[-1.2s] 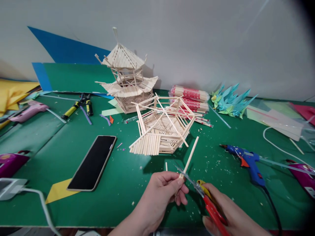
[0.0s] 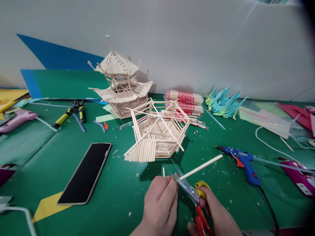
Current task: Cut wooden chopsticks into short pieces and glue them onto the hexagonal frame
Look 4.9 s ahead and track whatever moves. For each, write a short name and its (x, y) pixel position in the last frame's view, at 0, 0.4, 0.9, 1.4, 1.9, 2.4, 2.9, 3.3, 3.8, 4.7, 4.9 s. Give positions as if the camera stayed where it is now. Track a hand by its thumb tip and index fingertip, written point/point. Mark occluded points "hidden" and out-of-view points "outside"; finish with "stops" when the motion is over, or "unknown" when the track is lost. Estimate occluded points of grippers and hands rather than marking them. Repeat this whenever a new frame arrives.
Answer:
scissors with red and yellow handles: (197, 201) (200, 206) (201, 207) (200, 208) (200, 213) (200, 210) (201, 208) (197, 205) (201, 208) (204, 179) (204, 179)
long wooden chopstick: (200, 168) (205, 171) (205, 172) (205, 177) (203, 181) (201, 179) (204, 181) (201, 175) (206, 181) (177, 169) (187, 179)
left hand: (174, 191)/(182, 181) (177, 196)/(186, 189) (178, 197)/(187, 201) (178, 198)/(188, 206) (182, 198)/(185, 210) (181, 198)/(187, 205) (183, 197)/(188, 206) (176, 195)/(183, 200) (182, 199)/(187, 203) (165, 186)/(166, 194) (171, 193)/(175, 202)
right hand: (192, 218)/(194, 191) (193, 217)/(193, 199) (193, 219)/(194, 200) (194, 223)/(196, 205) (196, 228)/(193, 203) (195, 219)/(195, 203) (195, 224)/(194, 200) (197, 222)/(193, 204) (196, 228)/(193, 197) (219, 190)/(220, 173) (200, 194)/(192, 183)

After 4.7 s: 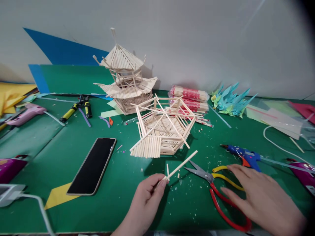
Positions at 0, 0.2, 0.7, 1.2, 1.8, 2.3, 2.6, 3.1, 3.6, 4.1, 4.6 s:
long wooden chopstick: (182, 165) (191, 176) hidden hidden (190, 191) (175, 194) (170, 190) (169, 192) (165, 191) (169, 198) (169, 200)
short wooden chopstick piece: hidden hidden hidden hidden (166, 174) (170, 175) (168, 173) (169, 173) (163, 174) (169, 177) (171, 178)
left hand: (169, 181)/(170, 189) (176, 188)/(179, 197) outside (179, 226)/outside (171, 168)/(175, 169) (176, 171)/(180, 173) (173, 168)/(177, 169) (175, 171)/(178, 174) (169, 172)/(172, 174) (176, 175)/(181, 184) (178, 177)/(182, 186)
right hand: (223, 188)/(224, 171) (204, 191)/(197, 180) outside unknown

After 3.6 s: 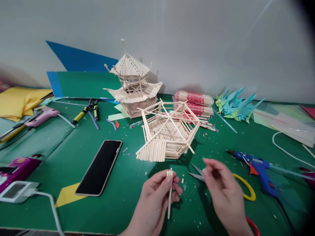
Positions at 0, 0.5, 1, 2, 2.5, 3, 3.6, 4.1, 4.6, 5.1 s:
long wooden chopstick: (170, 195) (174, 203) (174, 206) (176, 197) (178, 197) (178, 195) (186, 195) hidden hidden hidden
short wooden chopstick piece: (168, 178) (174, 182) (175, 183) hidden hidden hidden hidden (162, 178) stops
short wooden chopstick piece: (170, 180) (176, 184) (177, 184) (179, 180) (177, 179) (174, 176) (179, 177) hidden hidden hidden
left hand: (175, 177)/(177, 179) (182, 180)/(186, 189) (183, 182)/(188, 191) (176, 179)/(179, 190) (182, 180)/(183, 190) (180, 176)/(180, 179) (174, 186)/(175, 177) (184, 202)/(176, 213) (186, 206)/(177, 215) (187, 204)/(179, 213)
right hand: (205, 172)/(204, 164) (181, 178)/(175, 177) (180, 177)/(177, 180) (182, 171)/(182, 178) (187, 167)/(181, 168) (179, 185)/(180, 196) (181, 189)/(186, 200) (185, 202)/(194, 214) (186, 202)/(196, 214) (190, 210)/(198, 214)

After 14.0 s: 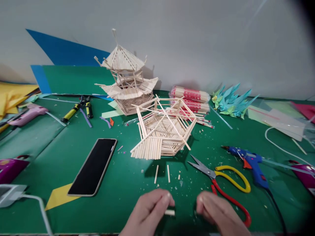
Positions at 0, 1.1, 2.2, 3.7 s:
long wooden chopstick: hidden (175, 178) (177, 172) (183, 170)
short wooden chopstick piece: hidden (168, 172) (167, 168) (142, 176)
left hand: (169, 195)/(172, 212) (176, 171)/(175, 174) (175, 169)/(178, 167) (147, 178)/(150, 182)
right hand: (201, 197)/(199, 217) (178, 172)/(175, 178) (177, 165)/(177, 173) (183, 170)/(189, 177)

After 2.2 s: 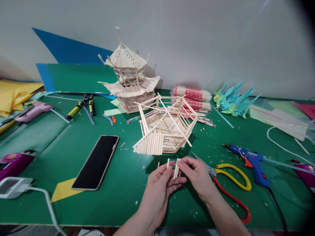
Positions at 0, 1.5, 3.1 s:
short wooden chopstick piece: (168, 165) (143, 172) hidden
left hand: (175, 165)/(178, 164) (148, 173)/(151, 177) (158, 168)/(159, 161)
right hand: (177, 162)/(177, 170) (184, 167)/(189, 174) (201, 125)/(202, 121)

